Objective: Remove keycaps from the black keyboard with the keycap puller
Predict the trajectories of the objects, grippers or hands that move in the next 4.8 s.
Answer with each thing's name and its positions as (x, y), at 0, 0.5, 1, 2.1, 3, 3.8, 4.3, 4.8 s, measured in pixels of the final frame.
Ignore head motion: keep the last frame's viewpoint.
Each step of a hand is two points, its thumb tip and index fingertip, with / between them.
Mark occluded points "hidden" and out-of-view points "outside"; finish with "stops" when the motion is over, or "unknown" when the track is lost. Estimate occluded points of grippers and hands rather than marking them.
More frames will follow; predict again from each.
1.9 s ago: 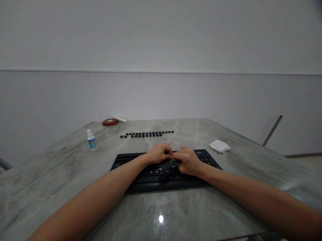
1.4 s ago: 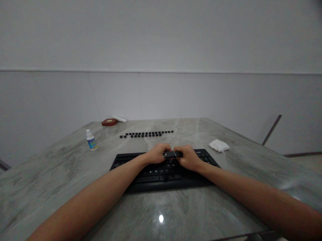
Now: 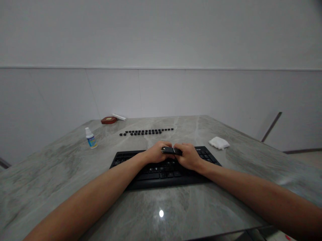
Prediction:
black keycap puller tool: (172, 151) (176, 140) (177, 137) (195, 133) (163, 126) (165, 124) (164, 124) (168, 120)
small black keycap: hidden hidden hidden hidden (159, 133) (166, 132) stops
left hand: (174, 158)/(172, 157) (175, 157)/(175, 158) (175, 157)/(174, 159) (174, 148)/(176, 142) (159, 134)/(158, 132) (154, 139)/(156, 132) (156, 137)/(156, 133) (156, 138)/(158, 134)
right hand: (174, 154)/(175, 155) (177, 151)/(174, 151) (177, 150)/(174, 151) (180, 138)/(177, 136) (159, 133)/(161, 136) (166, 132)/(169, 131) (165, 132)/(168, 131) (166, 124)/(168, 127)

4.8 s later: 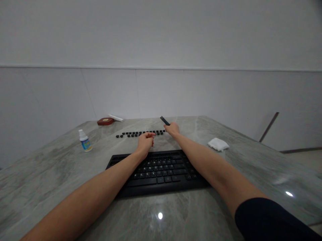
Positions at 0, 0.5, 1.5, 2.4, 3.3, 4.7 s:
black keycap puller tool: (166, 121) (195, 152) (193, 168) (193, 168) (192, 155) (183, 157)
left hand: (154, 140)/(156, 136) (164, 153)/(171, 157) (172, 157)/(172, 160) (174, 156)/(173, 159) (173, 156)/(172, 158) (171, 156)/(172, 157)
right hand: (164, 126)/(166, 128) (175, 150)/(177, 157) (178, 158)/(183, 159) (179, 155)/(181, 159) (179, 152)/(183, 158) (177, 154)/(180, 158)

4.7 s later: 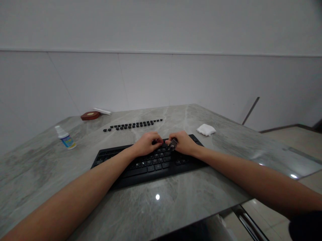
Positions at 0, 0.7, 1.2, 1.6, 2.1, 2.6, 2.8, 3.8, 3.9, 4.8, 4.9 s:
black keycap puller tool: (173, 144) (170, 133) (170, 133) (170, 133) (167, 142) (170, 132) (171, 127) (165, 160) (168, 141) (174, 123) (166, 123)
left hand: (161, 144)/(162, 145) (162, 144)/(165, 146) (156, 146)/(173, 147) (156, 147)/(174, 147) (155, 147)/(170, 147) (156, 147)/(173, 147) (156, 147)/(172, 147) (157, 148)/(170, 152) (157, 148)/(171, 150) (160, 142)/(165, 140) (153, 144)/(158, 140)
right hand: (167, 142)/(170, 145) (168, 141)/(175, 144) (168, 140)/(176, 144) (169, 140)/(177, 144) (169, 143)/(173, 148) (169, 140)/(174, 145) (169, 139)/(173, 142) (169, 150)/(169, 151) (169, 143)/(173, 147) (164, 133)/(172, 139) (157, 134)/(166, 140)

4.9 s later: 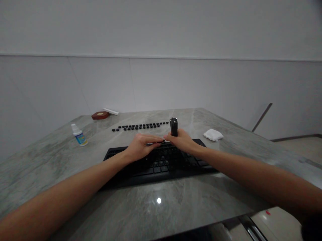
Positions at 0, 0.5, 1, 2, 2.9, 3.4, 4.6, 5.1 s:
black keycap puller tool: (174, 127) (173, 140) (174, 142) (175, 147) (172, 148) (174, 149) (165, 159) (171, 146)
left hand: (160, 147)/(165, 143) (152, 150)/(152, 131) (152, 150)/(155, 139) (152, 149)/(153, 145) (151, 150)/(153, 149) (151, 150)/(152, 149) (153, 152)/(152, 151) (149, 145)/(148, 144)
right hand: (164, 138)/(173, 144) (157, 143)/(161, 152) (157, 142)/(161, 152) (158, 143)/(163, 152) (159, 143)/(164, 152) (159, 142)/(165, 151) (160, 144)/(166, 153) (158, 142)/(158, 147)

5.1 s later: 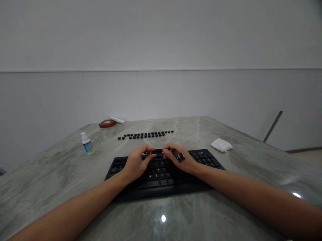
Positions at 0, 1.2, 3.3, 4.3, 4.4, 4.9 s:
black keycap puller tool: (178, 155) (179, 140) hidden (166, 129) stops
wide black keycap: (157, 151) (158, 151) hidden (167, 134) stops
right hand: (164, 150)/(164, 156) (167, 146)/(164, 147) unknown

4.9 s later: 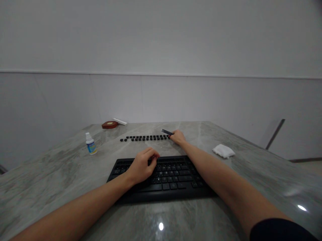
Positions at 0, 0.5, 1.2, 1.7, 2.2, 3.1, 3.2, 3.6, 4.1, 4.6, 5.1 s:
black keyboard: (166, 177) (166, 177) (168, 177) (170, 176) (144, 189) (143, 187) (140, 187) stops
black keycap puller tool: (168, 133) (178, 150) (195, 150) (196, 143) (181, 155) (173, 191) (170, 190) (168, 164) (168, 163) (170, 154) (171, 155)
left hand: (155, 158)/(159, 160) (165, 168)/(165, 158) (166, 202)/(175, 167) (163, 205)/(175, 174) (164, 207)/(175, 179) (162, 179)/(169, 179) (162, 179)/(170, 179) (162, 177)/(170, 176) (162, 178)/(171, 173) (163, 180)/(173, 174) (164, 180)/(175, 171)
right hand: (170, 136)/(170, 136) (164, 151)/(163, 159) (193, 157)/(201, 160) (199, 154)/(202, 155) (182, 161)/(189, 166) (175, 175)/(175, 174) (175, 175)/(171, 173) (172, 170)/(174, 173) (173, 169)/(172, 170) (172, 167)/(168, 165) (173, 168)/(169, 169)

